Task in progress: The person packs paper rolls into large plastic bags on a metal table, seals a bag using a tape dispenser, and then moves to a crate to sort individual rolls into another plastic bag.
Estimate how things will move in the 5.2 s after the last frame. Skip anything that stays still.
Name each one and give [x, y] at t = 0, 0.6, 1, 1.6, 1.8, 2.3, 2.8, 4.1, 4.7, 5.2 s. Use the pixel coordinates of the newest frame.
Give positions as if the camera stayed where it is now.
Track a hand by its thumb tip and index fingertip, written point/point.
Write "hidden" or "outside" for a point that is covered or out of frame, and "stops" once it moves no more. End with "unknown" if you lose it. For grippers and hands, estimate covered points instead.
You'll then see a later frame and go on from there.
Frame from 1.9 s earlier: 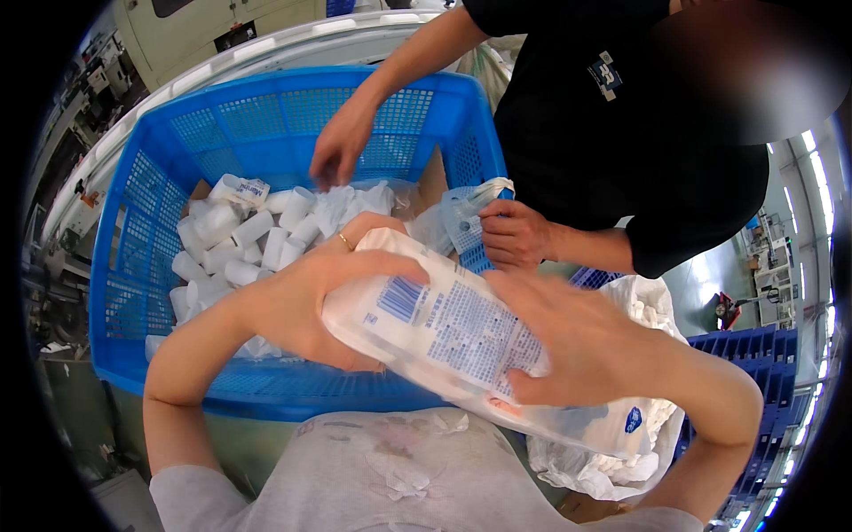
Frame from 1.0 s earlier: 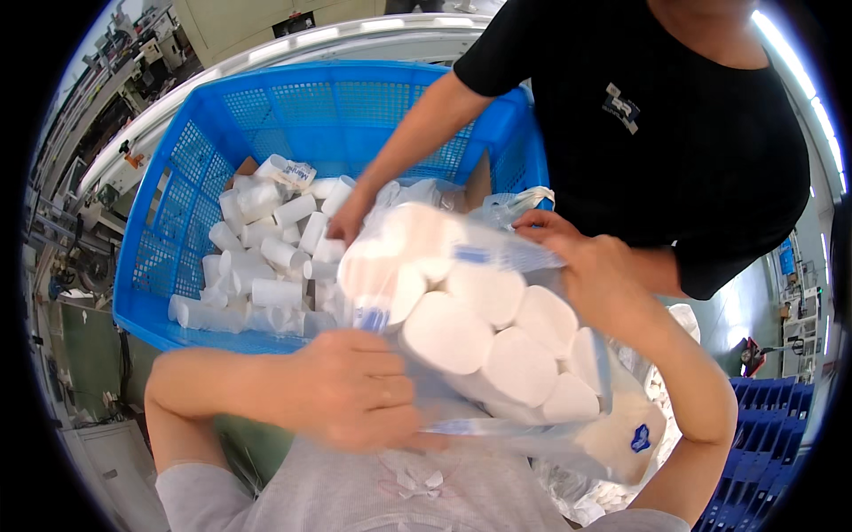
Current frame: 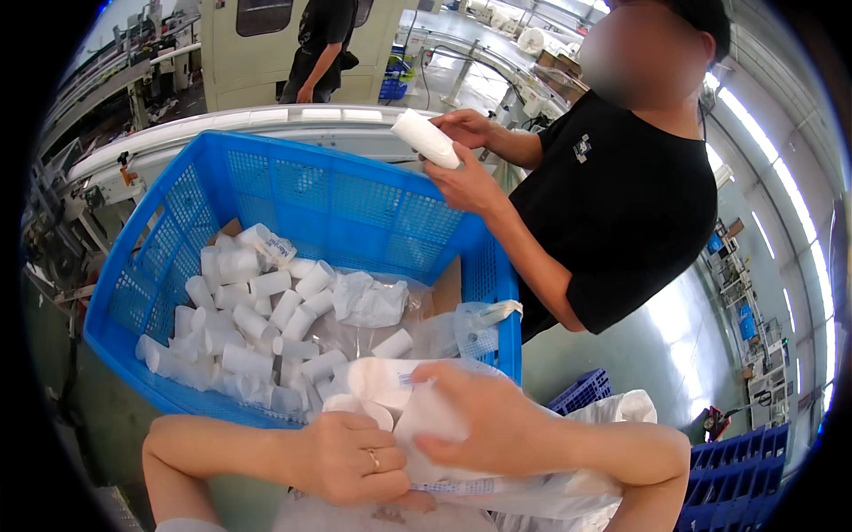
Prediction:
printed plastic pack of paper rolls: [459, 439] [465, 428] [439, 419] [451, 388] [456, 387] [447, 383] [454, 396] [428, 432] [444, 440] [478, 443]
white paper roll: [433, 416] [432, 246] [418, 201] [435, 179] [470, 146] [438, 170] [424, 211] [437, 150] hidden hidden
white paper roll: hidden [464, 436] [460, 428] [457, 402] [457, 400] [460, 396] hidden [447, 456] [423, 412] [517, 313]
left hand: [424, 493]/[367, 477] [444, 499]/[402, 484] [457, 494]/[414, 478] [444, 448]/[393, 433] [444, 447]/[393, 432] [440, 441]/[420, 430] [447, 348]/[431, 274] [438, 525]/[388, 503] [428, 492]/[370, 482] [406, 508]/[367, 482]
right hand: [425, 435]/[425, 378] [492, 225]/[477, 230] [472, 209]/[459, 204] [475, 200]/[464, 190] [494, 184]/[507, 157] [471, 225]/[463, 216] [460, 269]/[462, 247] [439, 450]/[417, 412] [430, 443]/[409, 382] [568, 320]/[556, 296]

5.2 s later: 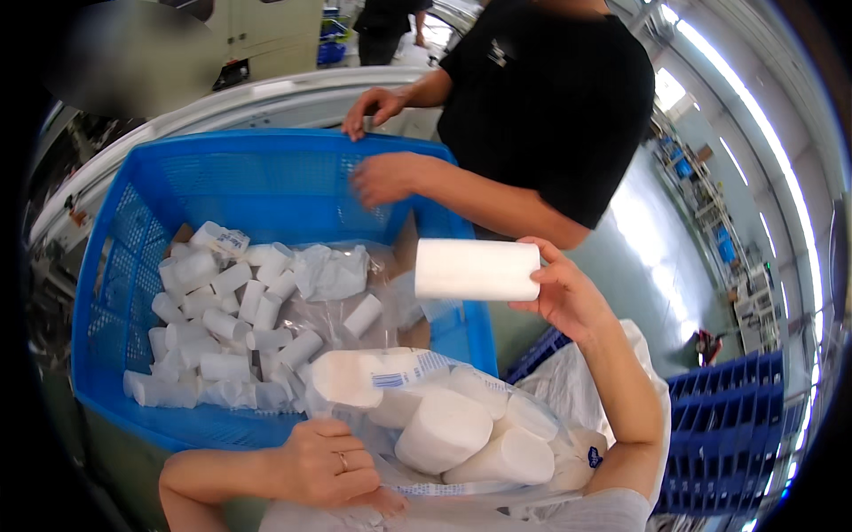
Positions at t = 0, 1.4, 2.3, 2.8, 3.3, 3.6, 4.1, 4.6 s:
printed plastic pack of paper rolls: [453, 423] [453, 445] [462, 430] [449, 409] [449, 412] [457, 430] [480, 416] [466, 413]
white paper roll: [477, 270] [611, 353] [582, 327] [561, 302] [534, 317] [645, 321] hidden hidden
left hand: [391, 501]/[342, 482] [377, 494]/[379, 449] [410, 475]/[387, 451] [423, 466]/[390, 447] [418, 477]/[385, 456] [407, 484]/[374, 460] [416, 393]/[402, 400] [410, 439]/[419, 392]
right hand: [535, 272]/[518, 245] [615, 385]/[616, 369] [617, 358]/[604, 339] [609, 330]/[589, 305] [574, 353]/[576, 321] [655, 353]/[676, 334] [537, 476]/[537, 383] [485, 395]/[460, 353]

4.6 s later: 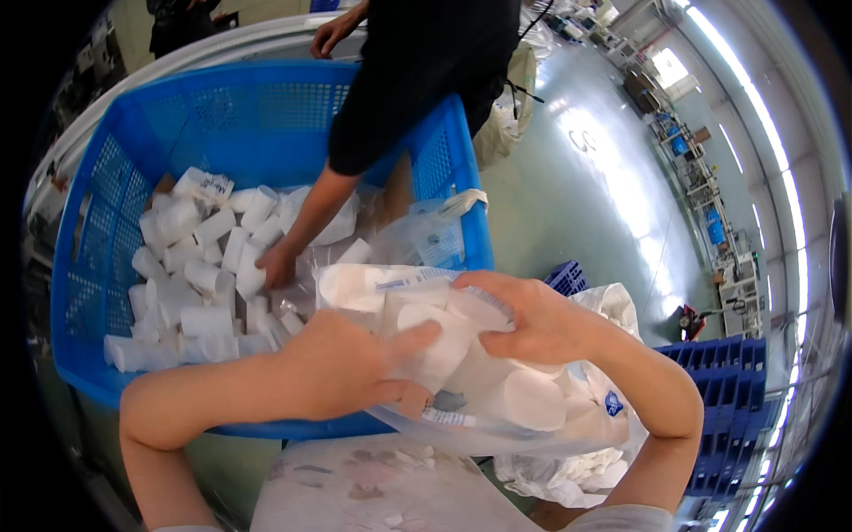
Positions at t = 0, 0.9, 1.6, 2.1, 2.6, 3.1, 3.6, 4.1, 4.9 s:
printed plastic pack of paper rolls: [473, 359] [432, 361] [374, 356] [377, 365] [354, 346] [362, 345] [358, 349] [349, 349] [327, 344]
left hand: [410, 389]/[420, 333] [338, 428]/[394, 374] [251, 321]/[275, 302] [202, 351]/[213, 350] [207, 355]/[217, 357] [235, 366]/[242, 374] [275, 419]/[296, 404] [316, 432]/[342, 416] [329, 430]/[335, 411]
right hand: [492, 339]/[463, 290] [541, 393]/[510, 312] [527, 383]/[521, 330] [539, 398]/[527, 343] [504, 361]/[522, 325] [506, 342]/[509, 306] [501, 347]/[492, 330] [498, 361]/[486, 333] [453, 366]/[468, 344]

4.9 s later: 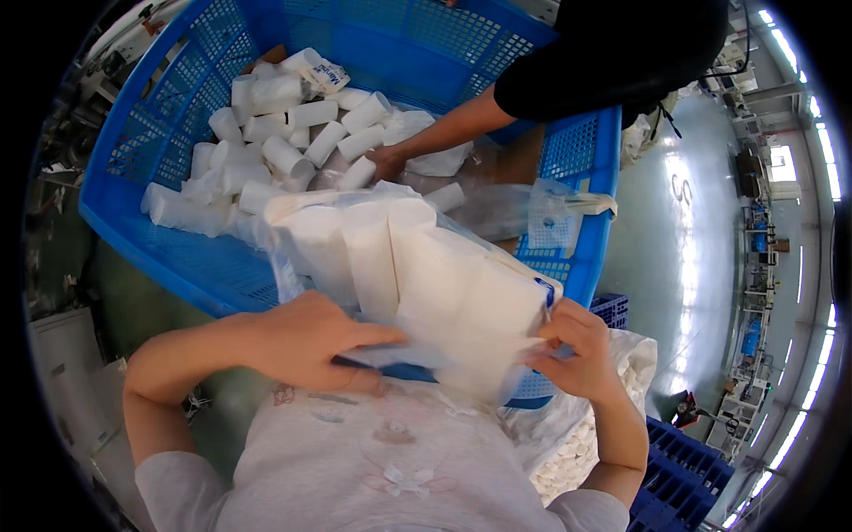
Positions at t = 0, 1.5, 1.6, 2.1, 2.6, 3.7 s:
printed plastic pack of paper rolls: [413, 286] [406, 291] [400, 297] [400, 271] [420, 273] [350, 159]
left hand: [378, 378]/[390, 358] [441, 394]/[462, 395] [444, 394]/[464, 393] [442, 398]/[460, 391] [364, 378]/[379, 365] [297, 351]/[301, 347]
right hand: [521, 359]/[549, 346] [477, 356]/[477, 317] [482, 353]/[474, 319] [453, 318]/[444, 279] [479, 284]/[485, 253] [393, 528]/[381, 488]

